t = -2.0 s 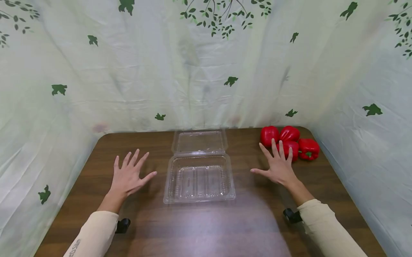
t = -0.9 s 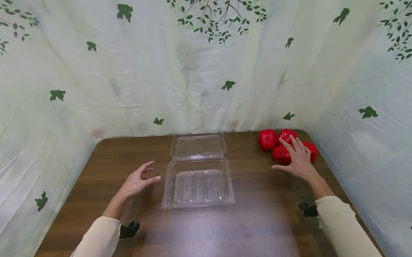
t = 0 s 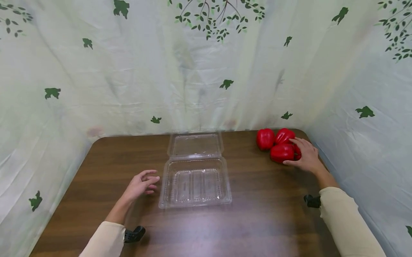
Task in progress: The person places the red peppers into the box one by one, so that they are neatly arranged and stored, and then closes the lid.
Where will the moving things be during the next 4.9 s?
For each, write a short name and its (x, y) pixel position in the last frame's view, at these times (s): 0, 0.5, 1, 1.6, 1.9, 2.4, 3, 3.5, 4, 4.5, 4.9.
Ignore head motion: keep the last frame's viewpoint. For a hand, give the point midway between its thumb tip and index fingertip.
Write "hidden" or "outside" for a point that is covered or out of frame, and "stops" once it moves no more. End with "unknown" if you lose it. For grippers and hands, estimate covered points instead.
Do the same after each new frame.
red bell pepper: (282, 153) (282, 153) (282, 152) (283, 152) (282, 152) (282, 152) (282, 152) (278, 152) (266, 153) (252, 153) (242, 154)
left hand: (153, 175) (157, 178) (158, 180) stops
right hand: (281, 151) (281, 151) (281, 152) (281, 152) (281, 151) (280, 151) (280, 151) (277, 151) (264, 152) (250, 152) (240, 152)

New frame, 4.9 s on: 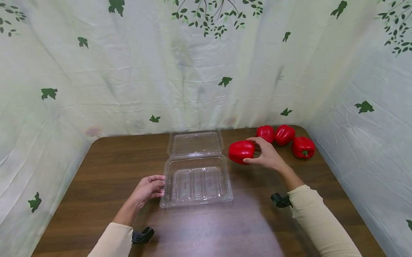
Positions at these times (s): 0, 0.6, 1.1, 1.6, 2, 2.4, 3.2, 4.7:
red bell pepper: (241, 152) (229, 156) (221, 160) (212, 165) (204, 170) (196, 174) (184, 182) (180, 190)
right hand: (240, 150) (227, 154) (219, 158) (210, 163) (202, 167) (193, 171) (181, 180) (178, 188)

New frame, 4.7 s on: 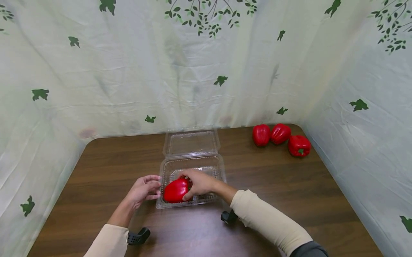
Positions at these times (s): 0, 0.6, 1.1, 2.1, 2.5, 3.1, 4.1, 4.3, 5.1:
right hand: (174, 189) (175, 188) (190, 167) (260, 126) (280, 128) (291, 138) (292, 143) stops

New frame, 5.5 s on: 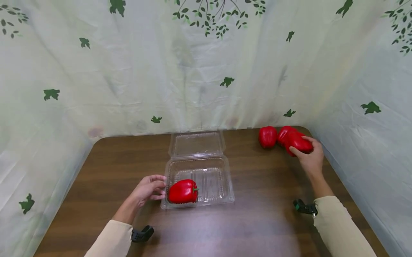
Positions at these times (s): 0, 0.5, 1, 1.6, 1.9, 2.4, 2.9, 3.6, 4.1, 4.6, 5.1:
red bell pepper: (298, 144) (279, 146) (259, 147) (243, 151) (237, 154) (225, 162) (218, 169) (213, 180) (212, 184) (212, 187) (211, 188)
right hand: (292, 141) (272, 144) (255, 146) (239, 150) (232, 153) (221, 159) (215, 166) (208, 178) (205, 183) (205, 185) (205, 186)

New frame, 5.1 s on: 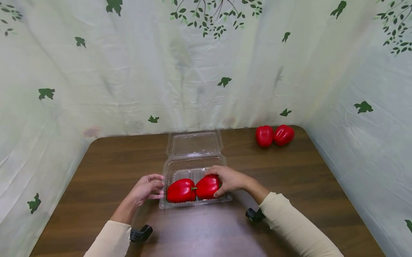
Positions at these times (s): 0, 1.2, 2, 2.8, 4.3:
right hand: (203, 185) (204, 185) (242, 144) (275, 132) (281, 140)

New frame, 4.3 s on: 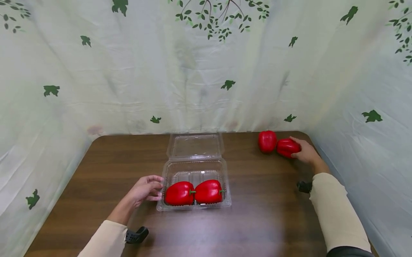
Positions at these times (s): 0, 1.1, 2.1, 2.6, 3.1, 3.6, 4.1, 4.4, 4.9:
red bell pepper: (288, 148) (295, 154) (268, 151) (247, 152) (231, 156) (219, 159) (208, 160) (201, 163) (191, 166)
right hand: (285, 146) (292, 151) (265, 149) (245, 151) (230, 154) (217, 155) (207, 157) (199, 159) (189, 162)

